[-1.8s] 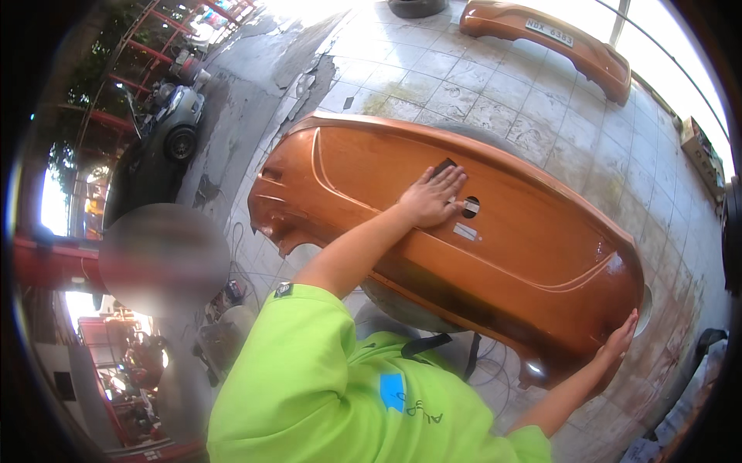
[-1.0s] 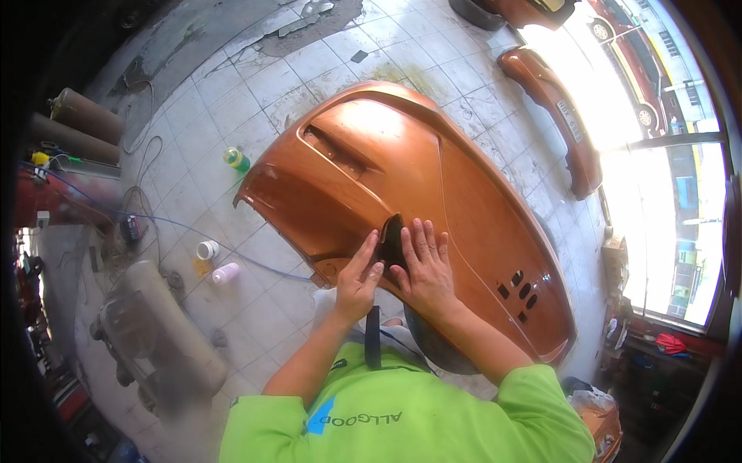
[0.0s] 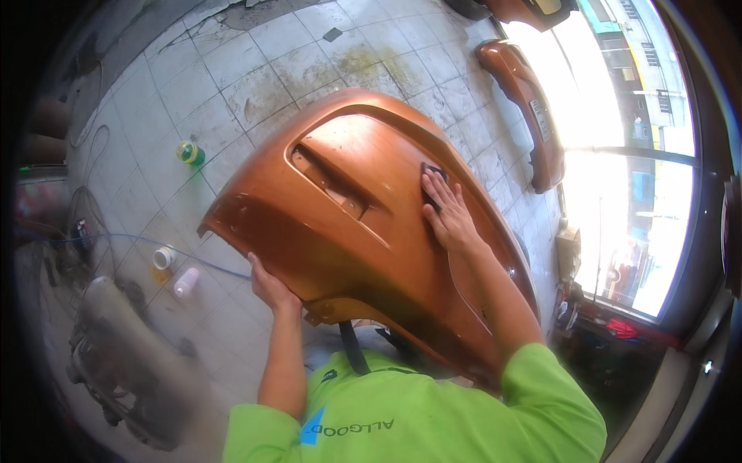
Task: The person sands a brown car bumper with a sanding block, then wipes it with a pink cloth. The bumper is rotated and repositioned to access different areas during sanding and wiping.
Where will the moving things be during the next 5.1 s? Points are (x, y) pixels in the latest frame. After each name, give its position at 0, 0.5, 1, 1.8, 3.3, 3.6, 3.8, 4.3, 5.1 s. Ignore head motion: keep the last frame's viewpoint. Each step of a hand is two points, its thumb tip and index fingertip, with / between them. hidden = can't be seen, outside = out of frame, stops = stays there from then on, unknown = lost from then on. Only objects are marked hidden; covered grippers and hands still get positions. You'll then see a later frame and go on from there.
black sanding block: (432, 185) (370, 147) (397, 180) (339, 142) (385, 458) (380, 459) (377, 460) (378, 461) (491, 381)
left hand: (248, 255)/(263, 245) (251, 257)/(266, 249) (254, 255)/(271, 250) (249, 250)/(262, 241) outside outside outside (486, 438)/(485, 441) (483, 371)/(481, 368)
right hand: (416, 200)/(419, 169) (366, 164)/(367, 137) (383, 205)/(375, 172) (325, 172)/(327, 145) (388, 461)/(378, 458) (384, 462)/(373, 460) outside/(372, 462) (384, 462)/outside (496, 381)/(491, 380)

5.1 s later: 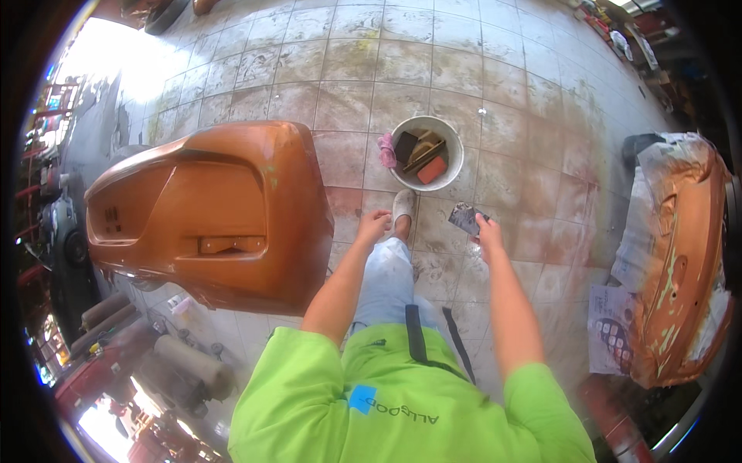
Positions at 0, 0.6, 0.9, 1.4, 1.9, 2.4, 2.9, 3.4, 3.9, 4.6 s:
pink cloth: (387, 150) (379, 142) (396, 143) (514, 124) (586, 113) (647, 95) (709, 133) (491, 84) (542, 155) (577, 228)
left hand: (389, 216)/(391, 213) (380, 149)/(376, 151) (400, 149)/(385, 148) (502, 165)/(498, 131) (589, 137)/(592, 110) (628, 60)/(623, 68) unknown
right hand: (477, 214)/(472, 217) (495, 286)/(498, 287) (478, 235)/(484, 224) (530, 136)/(527, 108) (588, 167)/(594, 123) (675, 164)/(666, 160) (682, 215)/(671, 203) (464, 92)/(465, 90) (465, 95)/(467, 97) (527, 317)/(532, 314)

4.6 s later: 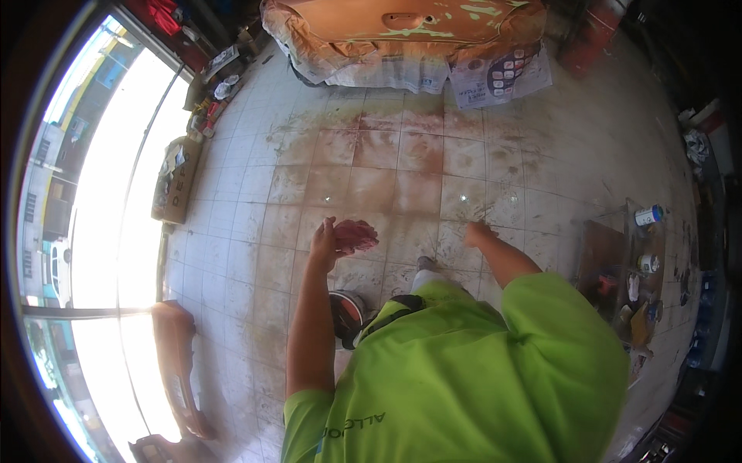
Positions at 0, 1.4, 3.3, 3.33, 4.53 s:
pink cloth: (352, 236) (428, 111) outside outside outside
left hand: (331, 213)/(340, 213) (407, 102)/(406, 103) (239, 4)/(239, 9) (239, 2)/(239, 7) outside/(247, 4)
right hand: (466, 239)/(467, 226) (445, 98)/(454, 104) outside outside outside

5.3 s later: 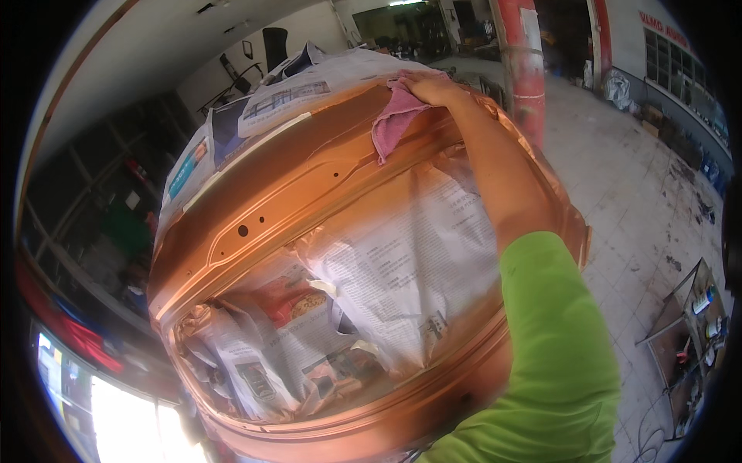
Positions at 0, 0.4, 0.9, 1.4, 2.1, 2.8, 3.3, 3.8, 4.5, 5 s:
pink cloth: (398, 113) (443, 107) (382, 146) (231, 234) (273, 460) (443, 447) outside outside hidden hidden
left hand: (196, 400)/(198, 405) (197, 397)/(198, 400) (292, 451)/(294, 450) outside unknown
right hand: (397, 81)/(398, 71) (454, 79)/(465, 74) (344, 155)/(359, 145) (210, 255)/(219, 252) (240, 455)/(241, 453) (449, 453)/(446, 448) outside outside unknown

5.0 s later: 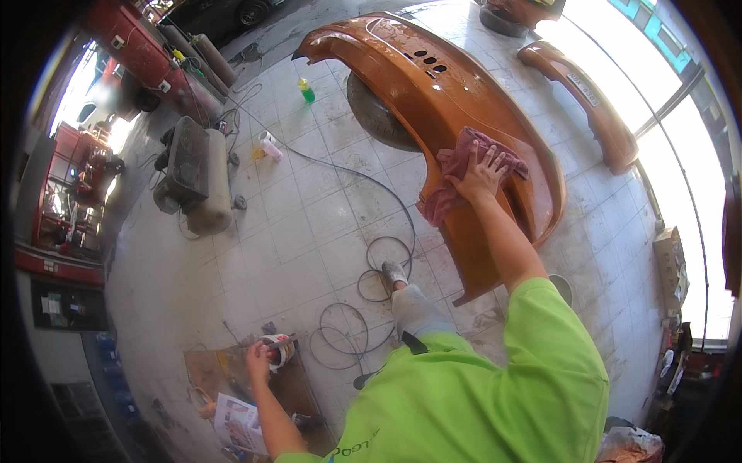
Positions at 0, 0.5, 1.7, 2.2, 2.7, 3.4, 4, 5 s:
pink cloth: (466, 167) (406, 94) (342, 37) (331, 58) (388, 106) (439, 195) (398, 196) (317, 102)
left hand: (263, 348)/(262, 344) (306, 321)/(305, 320) (302, 60)/(320, 68) (299, 60)/(315, 68) (293, 69)/(299, 79) (327, 105)/(331, 114) (340, 146)/(355, 144) (298, 96)/(333, 83)
right hand: (447, 177)/(475, 140) (398, 101)/(418, 70) (332, 37)/(345, 29) (321, 65)/(327, 57) (395, 102)/(401, 114) (444, 203)/(442, 214) (385, 201)/(399, 205) (312, 111)/(327, 101)

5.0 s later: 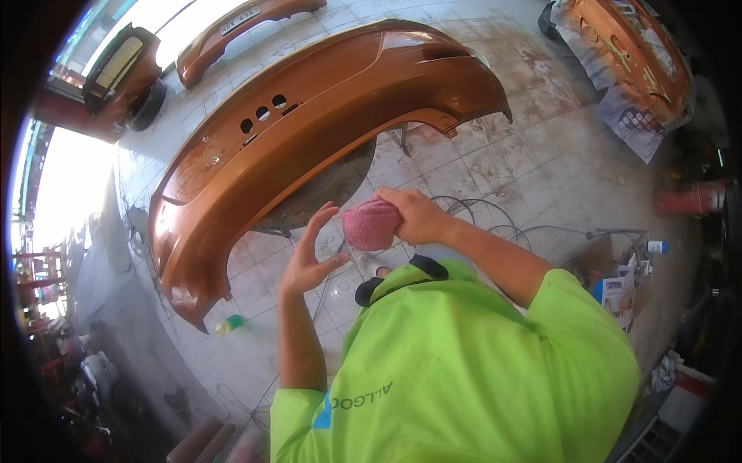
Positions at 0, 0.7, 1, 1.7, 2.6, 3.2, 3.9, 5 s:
pink cloth: (370, 225) (408, 205) (497, 262) (344, 336) (242, 252) (298, 251) (284, 261) (295, 163)
left hand: (357, 256)/(335, 204) (433, 213)/(397, 179) (468, 250)/(495, 168) (341, 331)/(333, 295) (211, 256)/(215, 251) (278, 254)/(288, 249) (243, 275)/(239, 265) (227, 191)/(229, 184)
right hand: (388, 229)/(373, 207) (417, 259)/(399, 181) (521, 299)/(496, 314) (367, 375)/(352, 360) (248, 272)/(246, 253) (302, 243)/(300, 235) (303, 241)/(309, 236) (351, 110)/(347, 115)

